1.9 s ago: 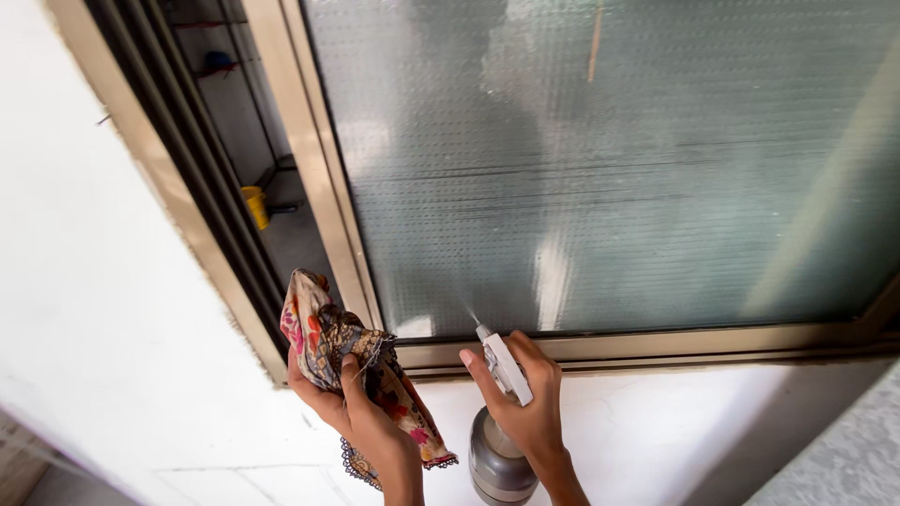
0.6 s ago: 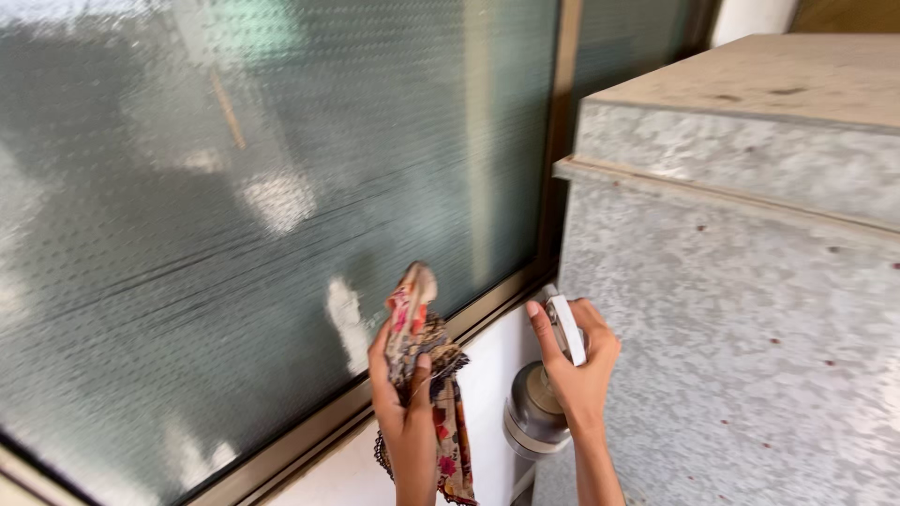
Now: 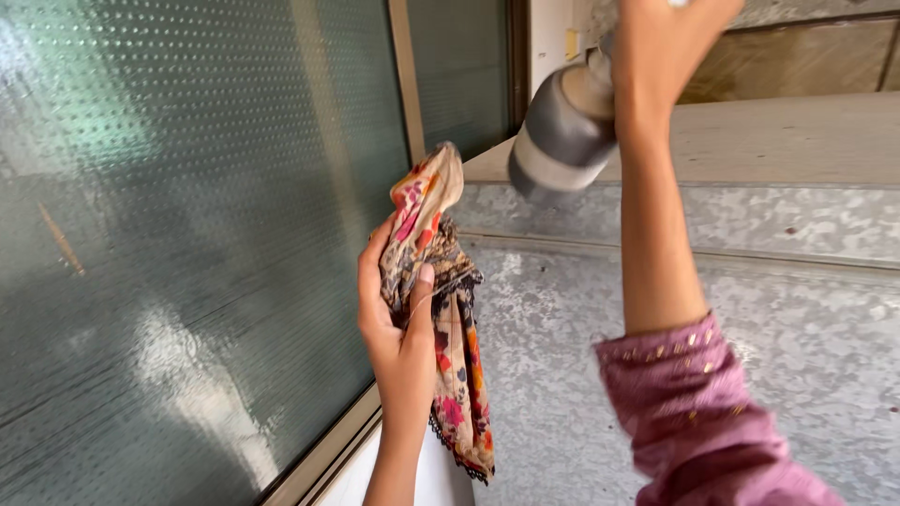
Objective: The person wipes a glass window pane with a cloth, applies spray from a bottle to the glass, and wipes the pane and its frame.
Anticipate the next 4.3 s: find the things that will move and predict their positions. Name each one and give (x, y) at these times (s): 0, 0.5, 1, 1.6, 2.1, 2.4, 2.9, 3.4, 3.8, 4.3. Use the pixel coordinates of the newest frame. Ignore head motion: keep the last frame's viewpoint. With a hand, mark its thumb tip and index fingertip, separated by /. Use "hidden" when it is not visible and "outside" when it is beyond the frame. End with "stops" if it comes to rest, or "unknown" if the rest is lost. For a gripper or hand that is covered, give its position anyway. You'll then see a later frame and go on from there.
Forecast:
floral patterned cloth: (439, 288) (436, 318) (372, 402) outside outside outside outside outside outside outside
left hand: (428, 269)/(398, 223) (426, 289)/(398, 245) (340, 384)/(322, 352) outside outside outside outside outside outside outside

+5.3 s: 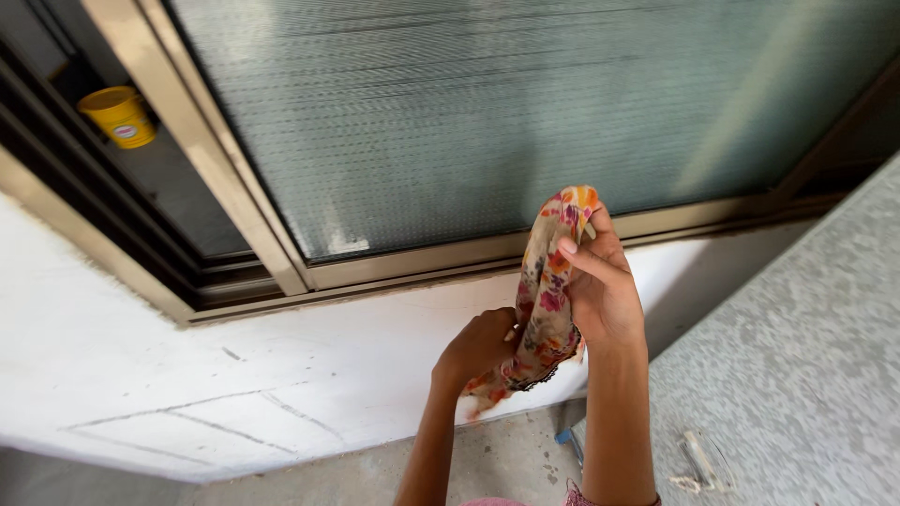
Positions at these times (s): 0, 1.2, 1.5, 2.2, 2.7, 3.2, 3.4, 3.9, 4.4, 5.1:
floral patterned cloth: (548, 295) (620, 280) (595, 295) (500, 279) (538, 267) (556, 294) (530, 281) (465, 131) outside hidden
left hand: (519, 342)/(519, 322) (556, 277)/(544, 253) (513, 274)/(567, 285) (480, 238)/(508, 235) (435, 258)/(446, 280) (530, 270)/(515, 253) (482, 248)/(495, 241) (411, 79)/(398, 56) unknown
right hand: (569, 238)/(576, 198) (675, 242)/(653, 220) (626, 274)/(620, 247) (568, 311)/(551, 338) (609, 249)/(588, 230) (582, 258)/(583, 224) (667, 242)/(614, 201) (479, 164)/(485, 119) outside unknown

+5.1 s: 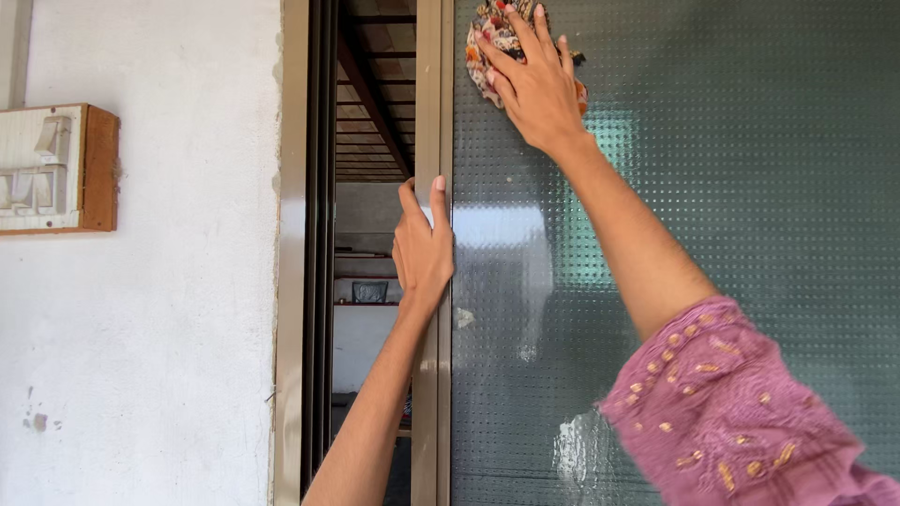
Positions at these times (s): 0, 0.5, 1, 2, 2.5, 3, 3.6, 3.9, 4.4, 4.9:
floral patterned cloth: (509, 53) (489, 170) (647, 127) (545, 188) (496, 218) (852, 137) (503, 368) (534, 278) (485, 267) outside
left hand: (437, 180)/(419, 180) (449, 191)/(414, 186) (433, 192)/(404, 192) (448, 195)/(405, 185) (448, 203)/(404, 191) (451, 197)/(412, 189) (447, 203)/(408, 197) (446, 208)/(404, 197) (402, 282)/(387, 266) (389, 416)/(399, 461)
right hand: (495, 73)/(478, 39) (479, 207)/(462, 175) (622, 118)/(613, 119) unknown

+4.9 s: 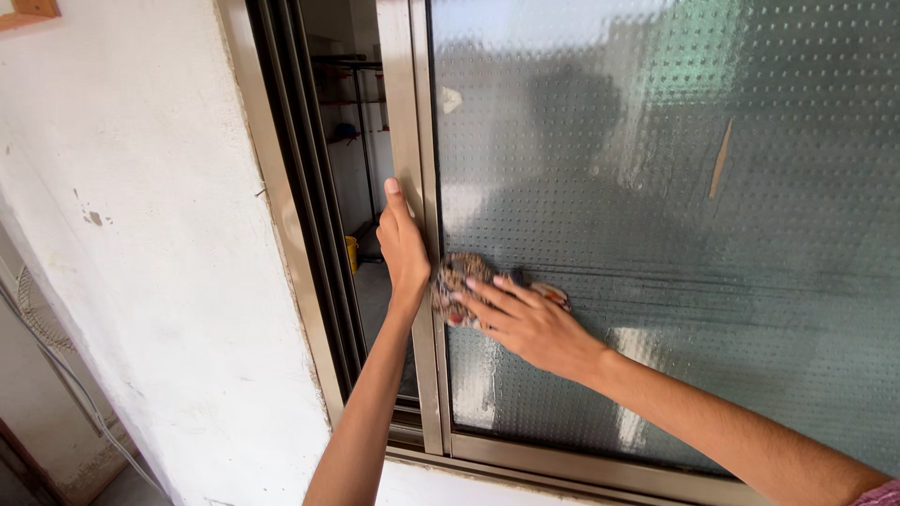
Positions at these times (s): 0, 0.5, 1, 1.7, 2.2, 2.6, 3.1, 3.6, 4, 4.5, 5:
floral patterned cloth: (474, 288) (574, 28) (486, 322) (716, 88) (569, 267) outside (686, 156) outside outside (650, 295) outside
left hand: (389, 186)/(408, 230) (404, 185)/(417, 217) (400, 193)/(414, 227) (430, 190)/(429, 202) (454, 198)/(433, 199) (450, 189)/(430, 194) (484, 197)/(449, 151) (643, 195)/(627, 122) (621, 190)/(610, 120) (623, 181)/(610, 110) (634, 185)/(620, 115)
right hand: (497, 322)/(477, 311) (611, 77)/(549, 71) (519, 343)/(487, 337) (723, 132)/(683, 109) (614, 303)/(593, 294) outside (668, 222)/(649, 176) outside outside (673, 328)/(655, 310) outside

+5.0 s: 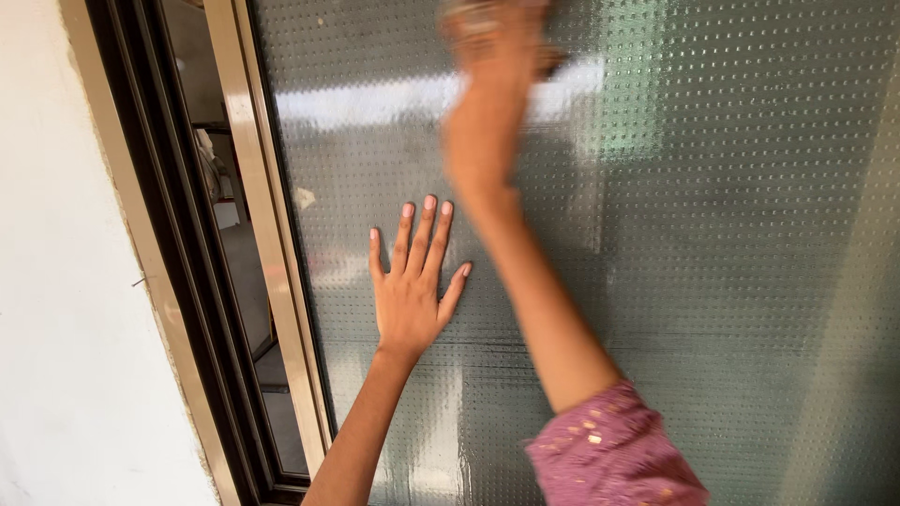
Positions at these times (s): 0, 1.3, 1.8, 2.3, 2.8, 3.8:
floral patterned cloth: (495, 35) outside (474, 16) (345, 270) (602, 78) outside
left hand: (464, 266)/(443, 215) (463, 262)/(446, 204) (459, 275)/(418, 213) (451, 301)/(413, 245) (487, 288)/(458, 238) (710, 85)/(695, 1)
right hand: (474, 73)/(445, 22) outside (422, 9)/outside (378, 302)/(348, 273) (604, 118)/(569, 75) outside

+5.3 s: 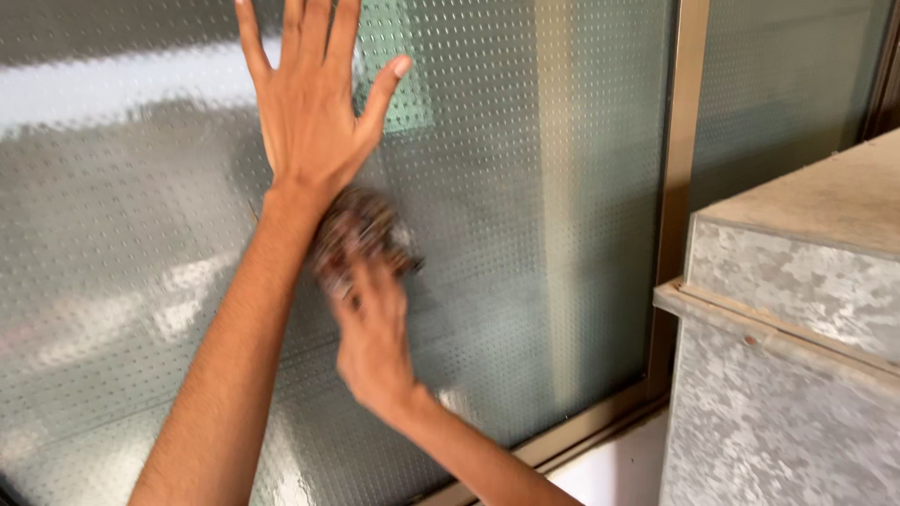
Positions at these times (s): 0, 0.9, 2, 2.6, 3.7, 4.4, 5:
floral patterned cloth: (361, 243) (653, 220) (510, 259) (352, 341) (399, 364) (289, 473) (619, 355)
left hand: (402, 58)/outside (413, 90)/(366, 54) (206, 463)/(128, 450) (219, 468)/(143, 457) (222, 492)/(146, 478) outside outside
right hand: (352, 315)/(318, 276) (619, 251)/(631, 219) (505, 305)/(491, 276) (349, 389)/(352, 356) (382, 424)/(376, 389) outside (596, 376)/(612, 354)

